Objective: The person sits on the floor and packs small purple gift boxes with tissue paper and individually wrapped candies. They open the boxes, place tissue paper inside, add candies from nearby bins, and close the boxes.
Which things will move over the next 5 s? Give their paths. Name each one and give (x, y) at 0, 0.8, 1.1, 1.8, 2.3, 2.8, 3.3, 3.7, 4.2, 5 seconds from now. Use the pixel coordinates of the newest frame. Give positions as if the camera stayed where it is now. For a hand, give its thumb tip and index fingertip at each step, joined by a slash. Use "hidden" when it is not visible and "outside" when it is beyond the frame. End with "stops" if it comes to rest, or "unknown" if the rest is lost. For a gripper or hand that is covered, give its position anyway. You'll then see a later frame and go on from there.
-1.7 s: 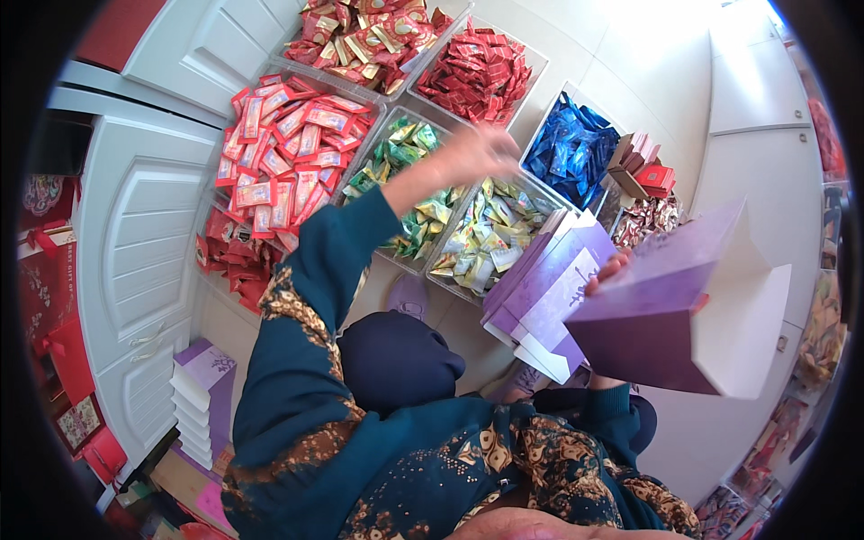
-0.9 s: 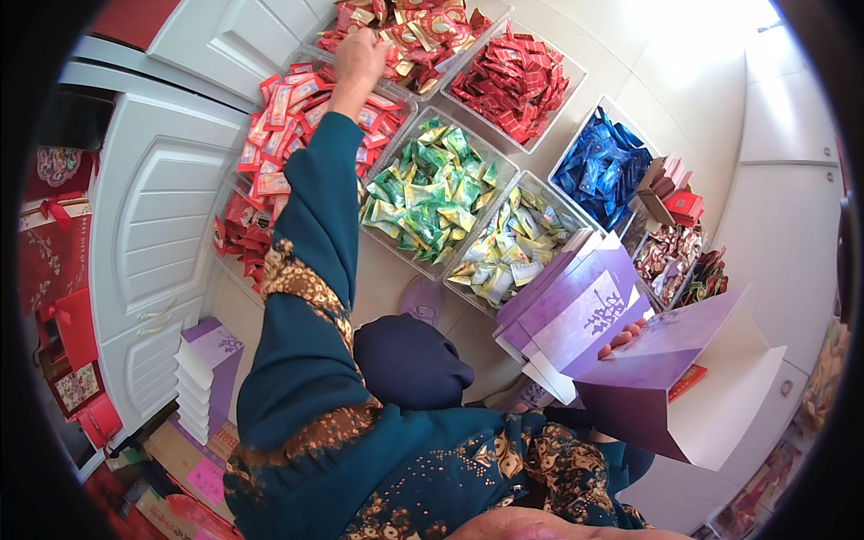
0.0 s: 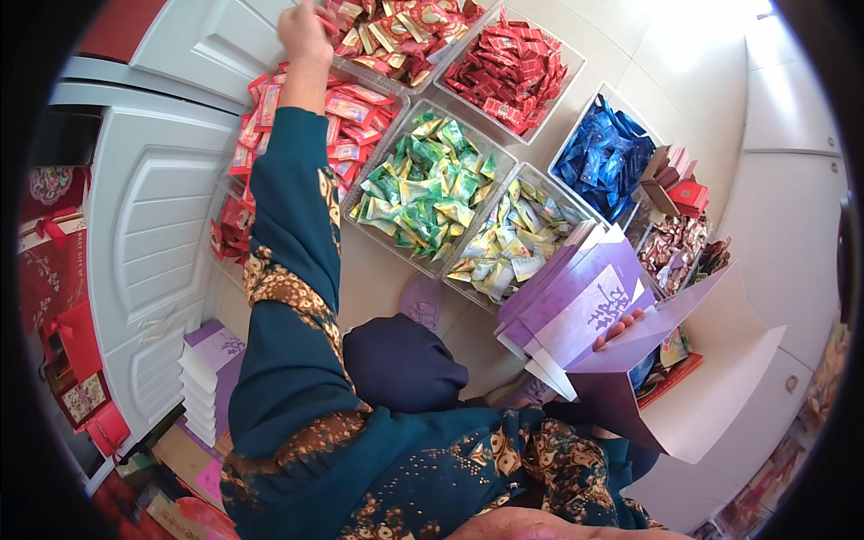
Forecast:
purple gift box: hidden hidden hidden hidden hidden (616, 391) (525, 432) (496, 460) (505, 467) (503, 464)
bunch of red and gold snack packets: (325, 16) (345, 79) (367, 76) (250, 229) (269, 228) (227, 257) (184, 329) (401, 483) (381, 522) (468, 518)
left hand: (310, 4)/(318, 8) (345, 89)/(352, 74) (360, 93)/(368, 89) (252, 232)/(250, 234) (267, 229)/(261, 230) (212, 259)/(217, 252) (150, 342)/(159, 314) (379, 537)/(405, 519) outside outside

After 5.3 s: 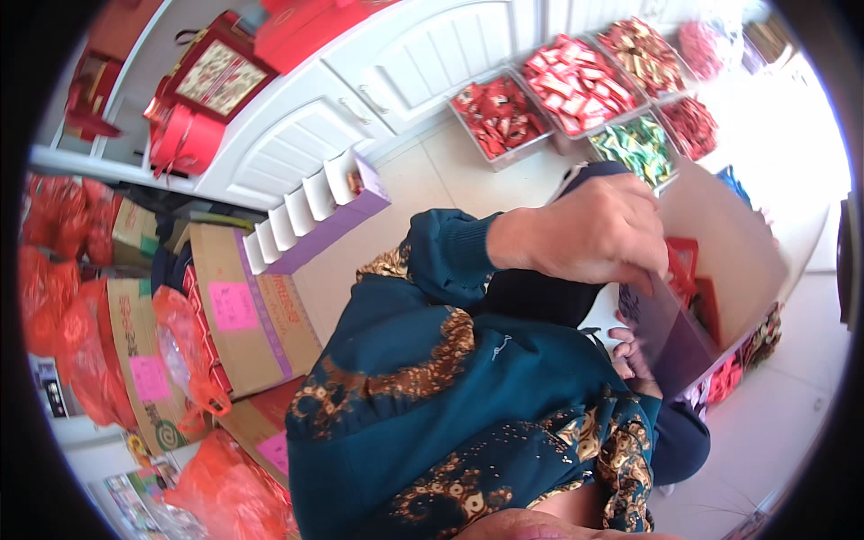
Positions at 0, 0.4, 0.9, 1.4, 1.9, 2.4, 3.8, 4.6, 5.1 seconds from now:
purple gift box: (702, 277) (447, 115) (384, 173) (411, 173) stops
purple gift box: (714, 281) (714, 281) (714, 281) (714, 281) (700, 279) (733, 251) (688, 299) (687, 324) (711, 358)
left hand: (643, 279)/(652, 270) (412, 118)/(413, 117) (400, 186)/(386, 178) (602, 104)/(605, 85) (682, 264)/(679, 230) (715, 215)/(716, 177) (674, 229)/(680, 222) (705, 276)/(711, 249) (702, 319)/(701, 287)
right hand: (678, 320)/(651, 290) (701, 320)/(685, 294) (700, 328)/(686, 304) (731, 332)/(727, 325) (695, 302)/(706, 316) (734, 307)/(750, 301) (705, 358)/(718, 340) (681, 363)/(693, 331) (688, 410)/(701, 398)

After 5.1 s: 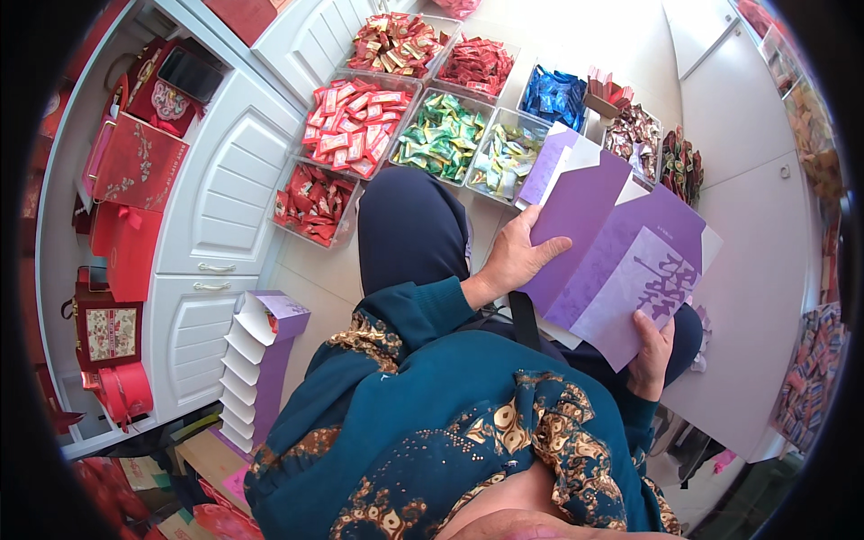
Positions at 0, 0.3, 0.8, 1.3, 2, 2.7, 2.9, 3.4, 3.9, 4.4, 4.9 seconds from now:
purple gift box: (617, 263) (608, 271) (588, 286) (586, 305) (574, 293) (574, 303) (584, 300) (602, 287) (576, 266) (567, 147) (572, 123)
left hand: (572, 245)/(557, 211) (583, 238)/(541, 159) (595, 256)/(588, 178) (592, 261)/(599, 206) (584, 237)/(586, 228) (554, 277)/(546, 280) (559, 308)/(561, 280) (562, 331)/(565, 223) (553, 289)/(552, 183) (534, 151)/(515, 109) (536, 128)/(549, 138)
right hand: (639, 315)/(647, 292) (627, 326)/(631, 300) (659, 262)/(652, 240) (694, 288)/(659, 286) (650, 256)/(634, 252) (617, 307)/(616, 305) (617, 319)/(626, 310) (592, 339)/(678, 281) (578, 320)/(621, 252) (692, 321)/(706, 312) (669, 259)/(670, 254)

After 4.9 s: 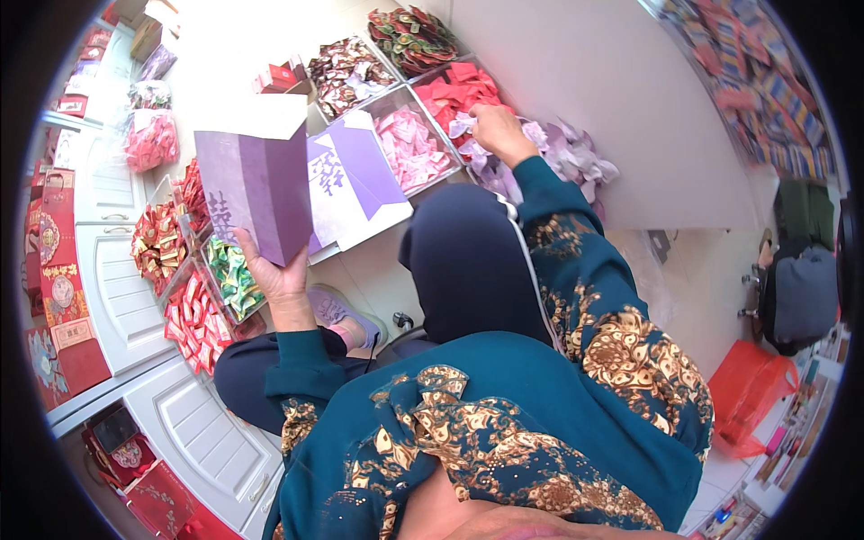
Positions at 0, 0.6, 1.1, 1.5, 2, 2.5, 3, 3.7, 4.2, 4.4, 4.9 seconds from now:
purple gift box: (257, 175) (265, 171) (271, 171) (265, 171) (270, 174) (309, 169) (293, 169) (186, 175) (190, 187) (242, 182) (240, 205)
bunch of lavender, pink and red candy packets: (463, 126) (470, 92) (451, 102) (441, 85) (407, 129) (380, 82) (290, 184) (290, 184) hidden hidden hidden
red and green fruit-shaped pouch: hidden hidden hidden hidden hidden hidden hidden (408, 46) (407, 86) (359, 88) (194, 238)
left hand: (235, 232)/(260, 208) (237, 224)/(270, 204) (244, 219)/(274, 203) (238, 222)/(268, 203) (243, 220)/(268, 203) (276, 204)/(278, 196) (264, 205)/(284, 182) (178, 227)/(192, 200) (153, 238)/(171, 222) (207, 220)/(219, 214) (213, 246)/(231, 229)
right hand: (478, 123)/(476, 115) (470, 96)/(474, 93) (447, 104)/(452, 91) (428, 97)/(438, 85) (407, 148)/(405, 141) (353, 95)/(351, 79) (412, 57)/(416, 57) (413, 19)/(415, 21) (384, 65)/(392, 65) (298, 70)/(307, 74) (264, 76)/(265, 54)

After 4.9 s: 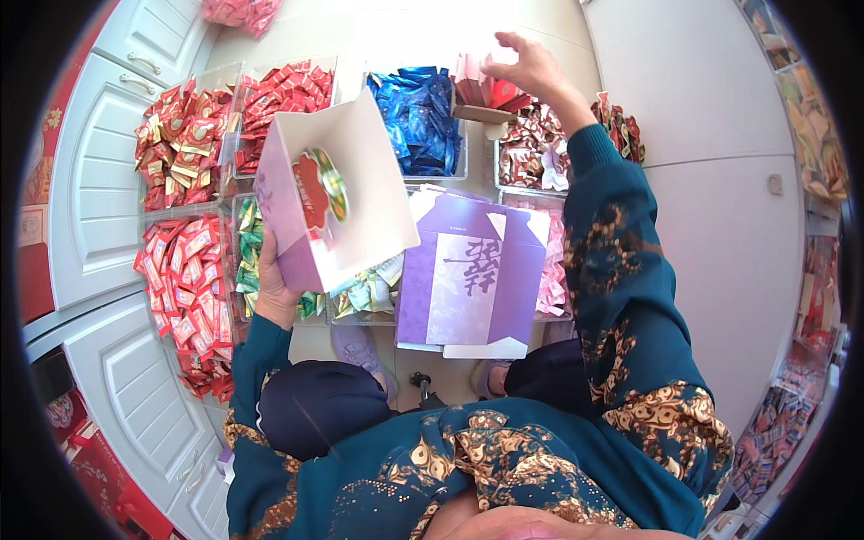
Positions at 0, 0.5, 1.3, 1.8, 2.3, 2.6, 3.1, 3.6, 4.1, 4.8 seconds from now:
purple gift box: (331, 193) (273, 194) (257, 198) (238, 200) (227, 214) (204, 230) (202, 234) (223, 233) (201, 239) (196, 256)
small flat red box bunched with wrapped candies: hidden (515, 70) (526, 34) (408, 143) (395, 174) (389, 189) (383, 206) (354, 159) (200, 295) (200, 295)
left hand: (268, 228)/(297, 211) (224, 247)/(249, 223) (216, 260)/(242, 234) (203, 268)/(227, 239) (193, 279)/(210, 246) (179, 296)/(198, 256) (181, 300)/(198, 262) (194, 294)/(207, 266) (184, 308)/(199, 269) (178, 312)/(197, 273)
right hand: (479, 65)/(494, 36) (500, 77)/(511, 44) (559, 22)/(540, 21) (396, 131)/(408, 124) (380, 174)/(385, 157) (375, 214)/(385, 211) (374, 213)/(385, 206) (307, 165)/(313, 147) (285, 196)/(293, 193) (308, 150)/(305, 141)

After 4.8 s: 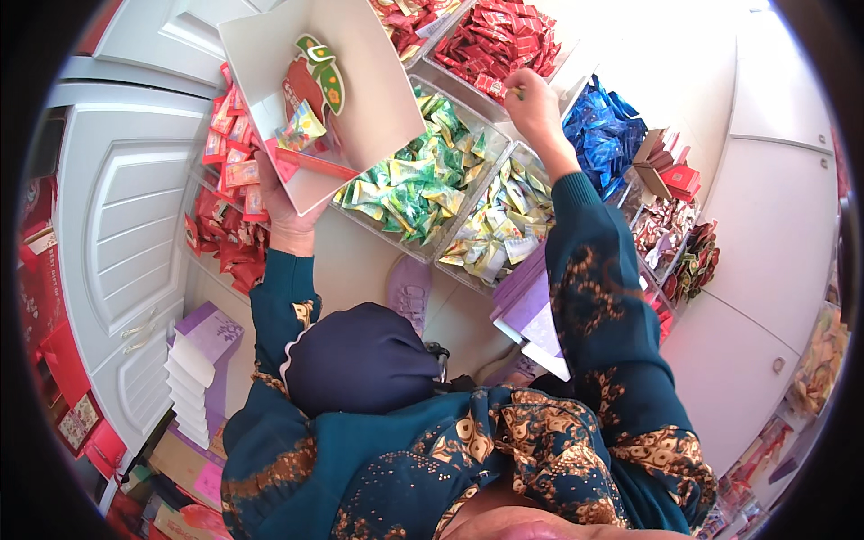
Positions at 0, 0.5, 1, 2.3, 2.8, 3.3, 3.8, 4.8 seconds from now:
purple gift box: (321, 101) (320, 92) (419, 97) (662, 262) (645, 283) (659, 328) (662, 347) (514, 337)
bunch of red and gold snack packets: hidden hidden hidden (296, 50) (299, 87) (215, 216) (261, 201) (265, 471)
left hand: (256, 148)/(305, 120) (256, 149)/(300, 120) (330, 141)/(378, 125) (315, 59)/(298, 52) (308, 98)/(290, 88) (223, 211)/(220, 205) (245, 195)/(260, 178) (239, 489)/(227, 429)
right hand: (508, 91)/(509, 81) (508, 73)/(514, 68) (575, 57)/(570, 23) (618, 237)/(587, 207) (602, 278)/(564, 243) (612, 317)/(588, 285) (598, 348)/(586, 305) (579, 386)/(547, 330)

